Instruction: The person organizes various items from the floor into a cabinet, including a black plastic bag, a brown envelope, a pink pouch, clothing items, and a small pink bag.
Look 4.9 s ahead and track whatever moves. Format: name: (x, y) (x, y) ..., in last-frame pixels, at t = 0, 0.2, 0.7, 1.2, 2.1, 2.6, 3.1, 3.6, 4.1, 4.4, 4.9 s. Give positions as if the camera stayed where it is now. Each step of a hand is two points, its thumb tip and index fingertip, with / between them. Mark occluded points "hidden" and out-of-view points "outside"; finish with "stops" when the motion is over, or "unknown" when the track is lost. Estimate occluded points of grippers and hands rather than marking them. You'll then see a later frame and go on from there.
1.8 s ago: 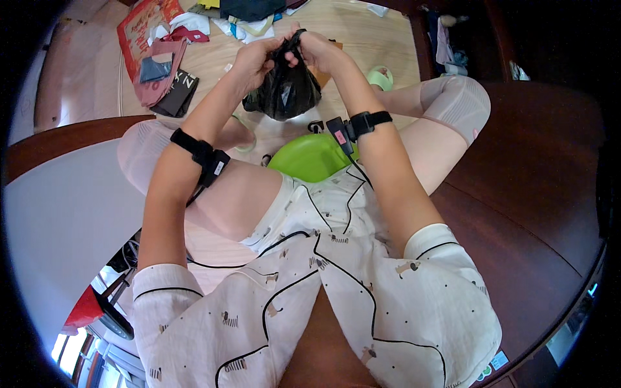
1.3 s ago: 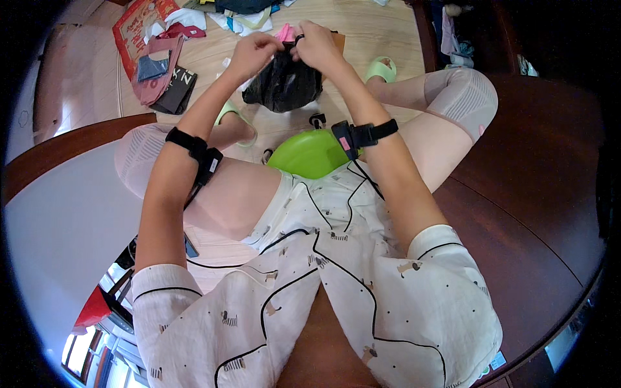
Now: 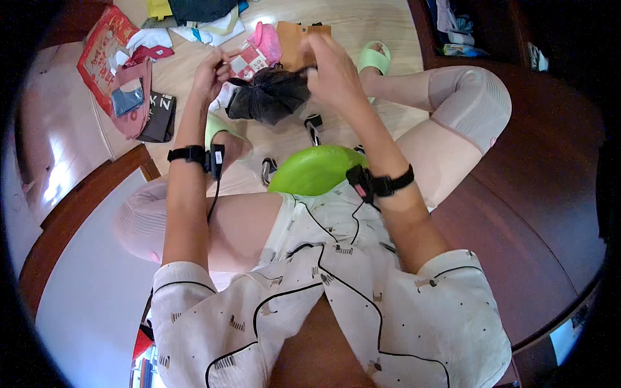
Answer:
black plastic bag: (270, 95) (278, 100) (290, 96) (284, 96) (273, 104) (271, 112) (266, 108) (264, 105) (254, 104) (259, 87) (366, 41)
left hand: (219, 50)/(227, 57) (276, 72)/(275, 90) (207, 97)/(222, 91) (242, 115)/(247, 112) (256, 99)/(250, 96) (259, 109)/(258, 103) (256, 95)/(274, 102) (274, 110)/(282, 113) (280, 108)/(284, 106) (266, 98)/(257, 98) outside
right hand: (314, 68)/(309, 54) (268, 32)/(265, 19) (244, 121)/(251, 112) (262, 126)/(257, 123) (277, 94)/(280, 89) (270, 117)/(259, 95) (276, 110)/(268, 106) (282, 133)/(264, 111) (283, 127)/(261, 96) (263, 113)/(241, 72) outside

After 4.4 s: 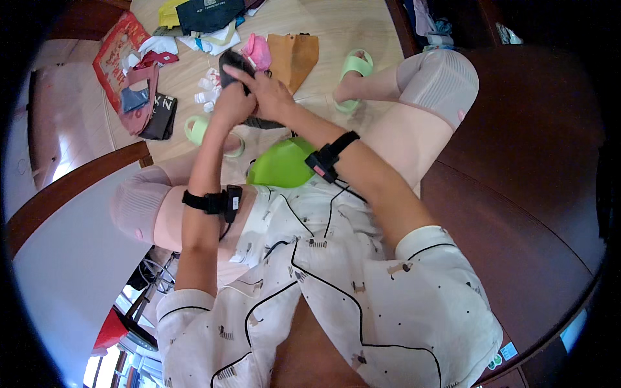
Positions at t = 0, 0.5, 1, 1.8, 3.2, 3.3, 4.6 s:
black plastic bag: (245, 85) (316, 29) (393, 45) (390, 38) outside outside outside
left hand: (252, 95)/(245, 97) outside outside (372, 9)/(372, 14) outside outside outside
right hand: (248, 108)/(230, 70) (294, 2)/outside (408, 29)/(413, 20) (413, 26)/(414, 24) unknown

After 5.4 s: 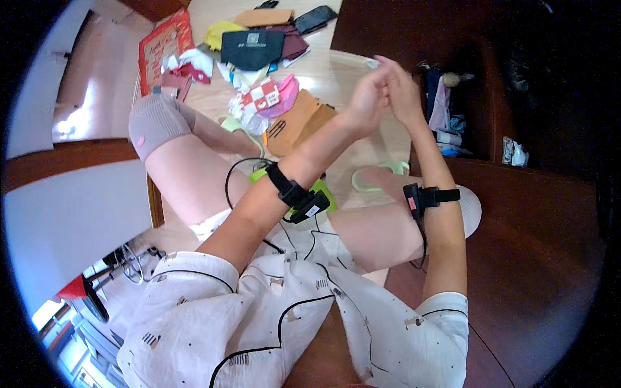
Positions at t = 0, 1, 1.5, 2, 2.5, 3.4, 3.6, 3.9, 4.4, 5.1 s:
folded brown envelope-like bags: (296, 122) (296, 122) (296, 122) (303, 123) (307, 132) (309, 92) (331, 91) (261, 84) (259, 95) (297, 74)
left hand: (386, 62)/(404, 66) (311, 88)/(305, 60) (280, 92)/(281, 87) (260, 116)/(261, 120) (267, 120)/(268, 122) (300, 107)/(304, 95) (287, 112)/(280, 96) (271, 87)/(282, 87) (257, 89)/(267, 89) (297, 95)/(304, 104)
right hand: (386, 70)/(381, 58) (313, 95)/(310, 89) (343, 87)/(343, 83) (321, 118)/(332, 109) (323, 122)/(329, 122) (318, 101)/(319, 99) (325, 104)/(338, 96) (259, 122)/(267, 103) (281, 107)/(295, 83) (296, 111)/(303, 94)

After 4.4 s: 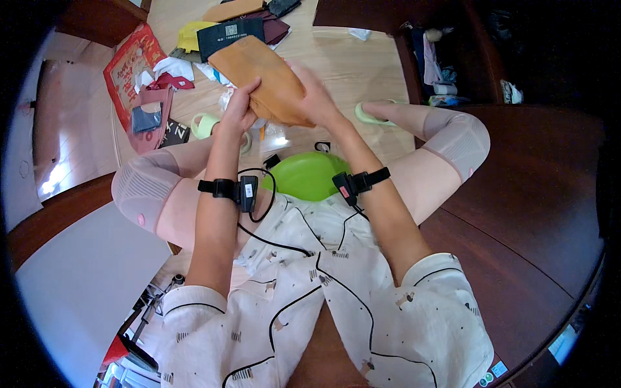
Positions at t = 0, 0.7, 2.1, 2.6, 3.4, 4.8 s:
folded brown envelope-like bags: (264, 81) (299, 53) (370, 39) (346, 59) (361, 48) (370, 52)
teal and black pouch: (448, 75) (448, 75) (448, 75) (448, 75) (447, 65) (517, 77)
left hand: (258, 77)/(267, 76) (303, 75)/(308, 84) (392, 50)/(380, 51) (347, 56)/(336, 50) (358, 48)/(346, 40) (362, 53)/(351, 43)
right hand: (292, 89)/(299, 62) (306, 90)/(308, 72) (387, 76)/(388, 62) (432, 68)/(441, 65) (439, 72)/(450, 75) (504, 63)/(509, 56)

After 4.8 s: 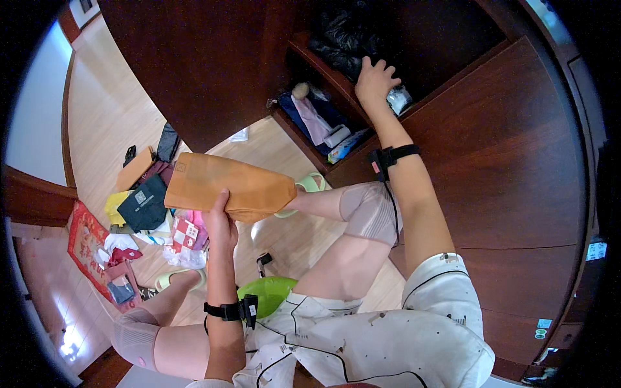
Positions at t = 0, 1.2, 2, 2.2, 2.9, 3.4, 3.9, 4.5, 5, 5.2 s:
folded brown envelope-like bags: (230, 186) (216, 200) (237, 183) (242, 177) (223, 193) (221, 203) (239, 188) (317, 111) stops
teal and black pouch: (388, 78) (421, 82) (407, 87) stops
white lint roller: (337, 136) (337, 136) (338, 135) (344, 134) (335, 72) (375, 81) (372, 85) stops
left hand: (225, 191)/(216, 181) (215, 201)/(206, 190) (234, 188)/(225, 183) (232, 184)/(223, 180) (216, 197)/(208, 188) (216, 202)/(206, 191) (233, 181)/(231, 173) (224, 203)/(224, 201) (220, 209)/(222, 210) (223, 208)/(226, 211)
right hand: (368, 74)/(369, 62) (409, 63)/(425, 51) (325, 143)/(328, 140) (325, 139)/(328, 140) (326, 101)/(331, 96) (344, 87)/(350, 79) (255, 209)/(243, 176) (328, 120)/(328, 121) (312, 130)/(314, 119) (311, 126)/(313, 115)

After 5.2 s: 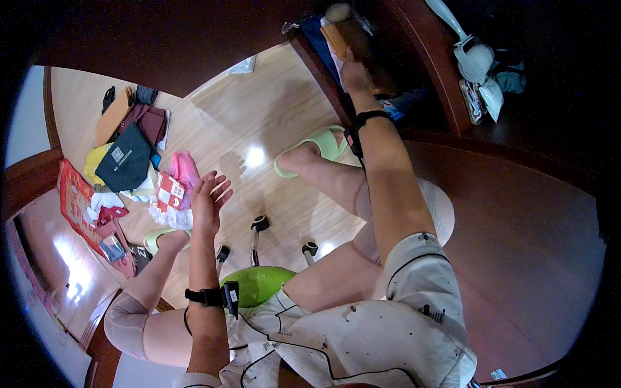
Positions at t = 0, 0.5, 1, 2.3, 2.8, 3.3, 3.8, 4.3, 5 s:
red and white checkered bag: (170, 192) (170, 192) (170, 192) (170, 192) (163, 195) (129, 212) (143, 275) (230, 257) (234, 275)
left hand: (209, 176)/(214, 173) (213, 178)/(218, 176) (213, 181)/(217, 178) (194, 203)/(190, 202) (178, 193)/(165, 181) (125, 214)/(125, 208) (131, 276)/(129, 262) (119, 375)/(111, 360) (94, 358)/(89, 345)
right hand: (344, 63)/(349, 49) (350, 73)/(365, 67) (342, 69)/(354, 51) (244, 171)/(232, 150) (246, 161)/(232, 146) (246, 165)/(225, 142) (180, 233)/(171, 226) (244, 241)/(242, 220) (246, 261)/(239, 236)

